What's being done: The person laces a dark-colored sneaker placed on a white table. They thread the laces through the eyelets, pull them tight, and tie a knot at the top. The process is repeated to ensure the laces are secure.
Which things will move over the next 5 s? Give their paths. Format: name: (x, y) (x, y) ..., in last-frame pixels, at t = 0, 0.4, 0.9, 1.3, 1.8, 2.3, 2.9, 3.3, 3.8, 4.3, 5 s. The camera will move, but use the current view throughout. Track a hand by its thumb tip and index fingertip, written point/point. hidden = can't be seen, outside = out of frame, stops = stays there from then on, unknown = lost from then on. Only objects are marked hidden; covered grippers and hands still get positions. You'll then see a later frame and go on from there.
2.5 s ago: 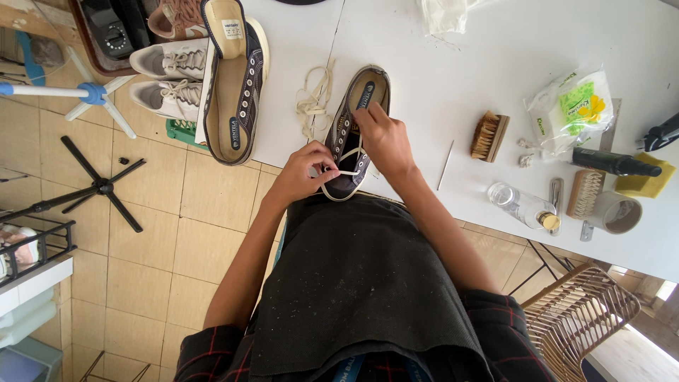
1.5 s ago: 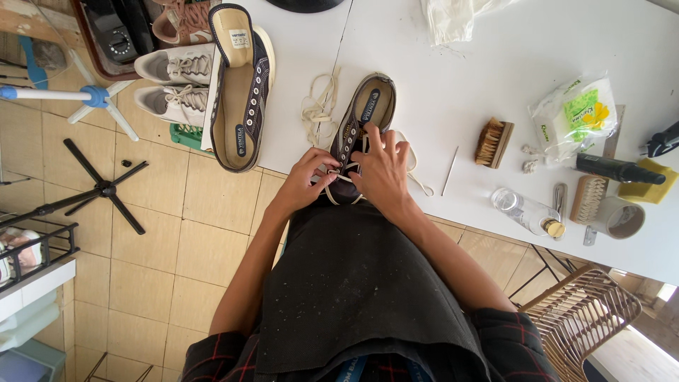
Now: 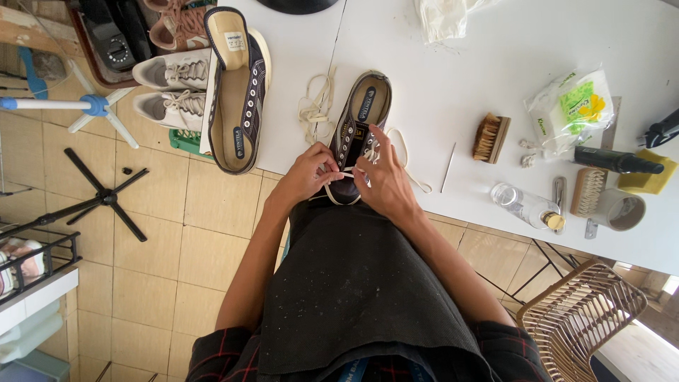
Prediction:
cream shoelace: (351, 173) (357, 167) (366, 165) (364, 174) (367, 178) (396, 261) outside outside hidden (374, 340) (350, 174)
left hand: (342, 177)/(335, 171) (349, 181)/(342, 168) (352, 170)/(351, 164) (363, 184)/(366, 165) (357, 202)/(358, 201) (385, 278)/(393, 284) outside unknown
right hand: (354, 169)/(360, 172) (375, 151)/(380, 155) (382, 150)/(391, 159) (367, 193)/(377, 191) (370, 180)/(382, 168) (390, 247)/(386, 239) outside unknown

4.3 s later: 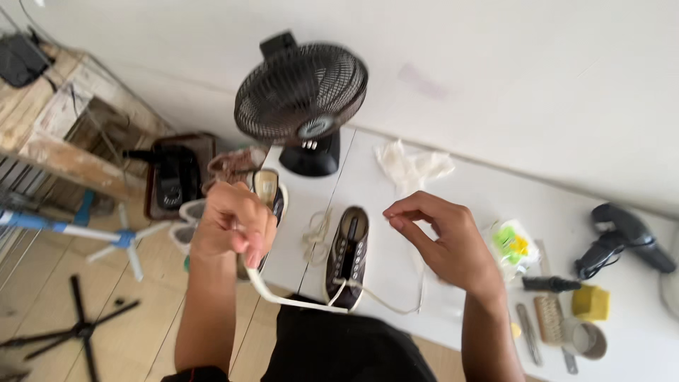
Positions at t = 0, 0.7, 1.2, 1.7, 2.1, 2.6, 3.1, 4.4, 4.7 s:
cream shoelace: (337, 296) (338, 282) (344, 285) (350, 283) (350, 281) (349, 284) (357, 281) (342, 286) (337, 295)
left hand: (242, 254)/(249, 253) (290, 287)/(293, 280) (342, 273)/(345, 266) (344, 280)/(350, 272) (354, 270)/(346, 271) (342, 273)/(342, 273) (345, 268)/(348, 268) (331, 292)/(325, 288) (326, 307)/(329, 296)
right hand: (397, 219)/(388, 216) (368, 286)/(364, 282) (345, 285)/(344, 279) (354, 284)/(352, 281) (354, 282)/(355, 279) (353, 283)/(353, 281) (353, 286)/(362, 274) (343, 290)/(349, 288) (329, 307)/(338, 310)

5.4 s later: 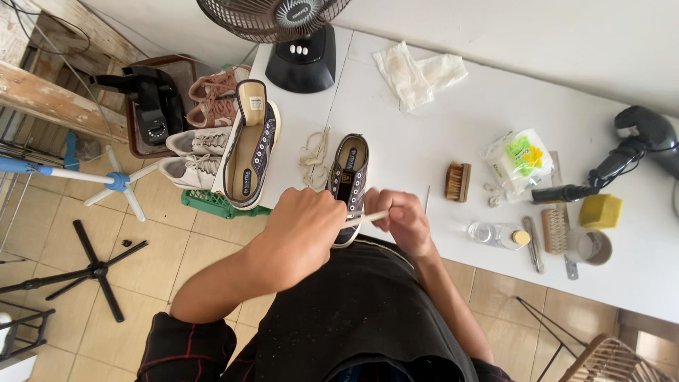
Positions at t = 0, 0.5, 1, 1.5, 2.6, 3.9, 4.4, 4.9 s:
cream shoelace: (362, 220) (349, 202) (357, 211) (378, 154) (405, 157) (328, 222) stops
left hand: (309, 230)/(320, 232) (290, 171)/(287, 200) (328, 99)/(304, 115) (415, 83)/outside (487, 83)/(452, 32) (307, 227)/(310, 226) (334, 212)/(331, 203) (331, 205)/(332, 201)
right hand: (392, 213)/(383, 228) (386, 204)/(373, 209) (487, 109)/(461, 133) (439, 32)/(428, 27) (483, 58)/(483, 54) (348, 207)/(351, 207) (339, 206)/(342, 206) (341, 207)/(342, 206)

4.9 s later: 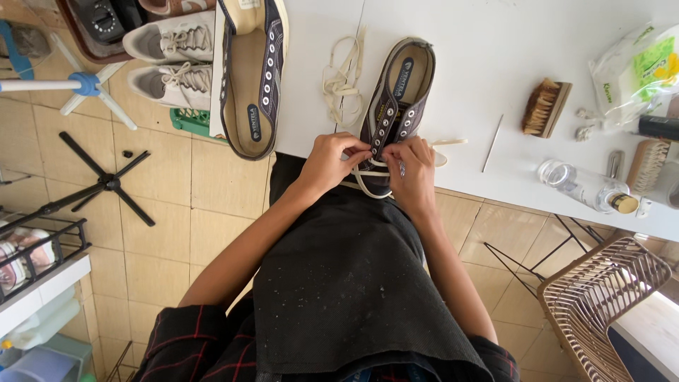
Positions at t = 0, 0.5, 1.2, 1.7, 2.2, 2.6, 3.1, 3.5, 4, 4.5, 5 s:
cream shoelace: (372, 172) (378, 170) (361, 173) (353, 166) (379, 167) (368, 162) (389, 180) (390, 172) (375, 157) (399, 161) (405, 158)
left hand: (371, 154)/(372, 147) (382, 161)/(370, 149) (337, 193)/(339, 183) (297, 198)/(262, 213) (374, 157)/(364, 156) (337, 166)/(319, 178) (412, 220)/(412, 204) (351, 173)/(368, 130) (332, 168)/(333, 155) (403, 158)/(394, 156) (407, 140)/(399, 149)
right hand: (383, 155)/(386, 153) (378, 155)/(381, 153) (378, 165)/(384, 161) (381, 170)/(385, 156) (398, 197)/(392, 155) (397, 169)/(394, 151) (401, 204)/(402, 205) (412, 182)/(413, 181) (396, 162)/(397, 158) (421, 138)/(440, 123) (424, 141)/(434, 135)

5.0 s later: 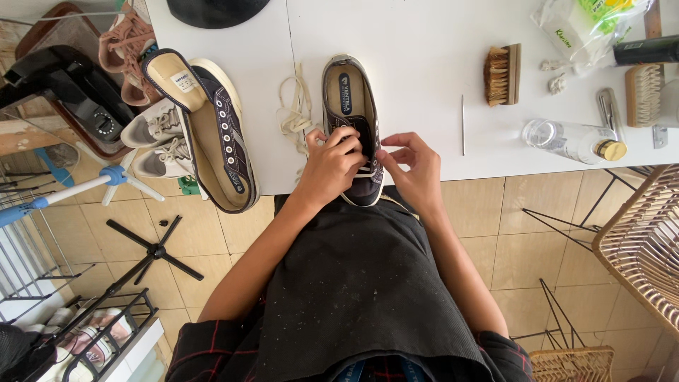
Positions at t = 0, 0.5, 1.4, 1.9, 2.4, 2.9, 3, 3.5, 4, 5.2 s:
cream shoelace: (367, 172) (367, 171) (399, 169) (401, 149) (403, 140) (358, 172) (358, 172) (355, 191) outside hidden
left hand: (365, 154)/(360, 164) (368, 157)/(364, 165) (360, 180)/(354, 175) (357, 181)/(353, 177) (356, 170)/(358, 163) (346, 182)/(333, 173) (347, 176)/(338, 178) (329, 246)/(331, 248) (333, 368)/outside unknown
right hand: (377, 152)/(387, 142) (377, 168)/(381, 158) (500, 146)/(506, 140) (475, 111)/(476, 118) (430, 134)/(439, 137) (367, 171)/(377, 165) (371, 168)/(379, 164) (387, 205)/(376, 198) (445, 379)/outside (393, 172)/(371, 124)

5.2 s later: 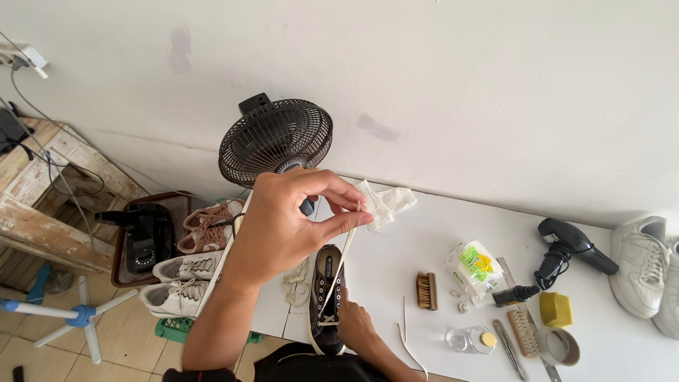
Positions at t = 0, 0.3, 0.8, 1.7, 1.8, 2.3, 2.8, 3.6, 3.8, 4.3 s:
cream shoelace: (342, 265) (333, 275) (322, 297) (324, 272) (324, 265) (324, 267) (328, 255) (310, 257) (326, 311) (350, 303)
left hand: (374, 219)/(359, 207) (366, 224)/(351, 208) (358, 256)/(337, 238) (347, 225)/(331, 211) (345, 219)/(330, 205) (350, 215)/(334, 201) (358, 217)/(342, 202) (249, 259)/(245, 257) (257, 315)/(258, 318) (325, 310)/(328, 305)
right hand: (350, 324)/(343, 286) (345, 314)/(343, 318) (348, 317)/(344, 313) (362, 212)/(366, 207) (364, 212)/(378, 187) (370, 199)/(372, 195) (373, 200)/(375, 196) (364, 244)/(359, 241) (386, 318)/(385, 318) (335, 318)/(335, 318)

